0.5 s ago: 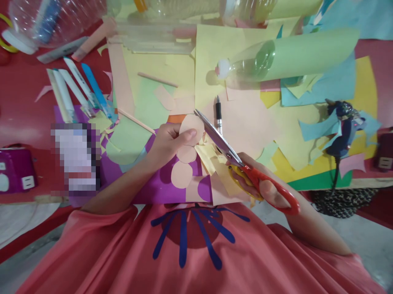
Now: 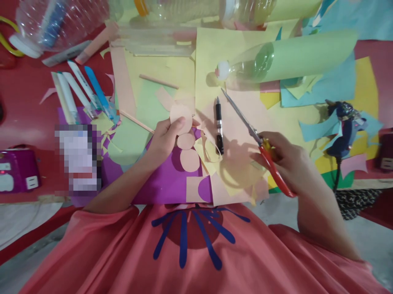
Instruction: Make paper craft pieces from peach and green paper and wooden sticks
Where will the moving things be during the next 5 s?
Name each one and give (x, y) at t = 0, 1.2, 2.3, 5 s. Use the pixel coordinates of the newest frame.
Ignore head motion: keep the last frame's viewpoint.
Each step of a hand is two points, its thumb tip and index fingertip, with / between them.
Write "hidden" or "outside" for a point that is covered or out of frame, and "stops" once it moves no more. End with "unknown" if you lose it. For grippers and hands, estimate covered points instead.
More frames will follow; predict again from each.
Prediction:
red and yellow handled scissors: (260, 145) (270, 122) (270, 122) hidden
peach three-lobed paper cutout: hidden (200, 127) (205, 115) (203, 113)
right hand: (248, 156)/(253, 143) (203, 139)/(202, 119) (219, 129)/(222, 110) unknown

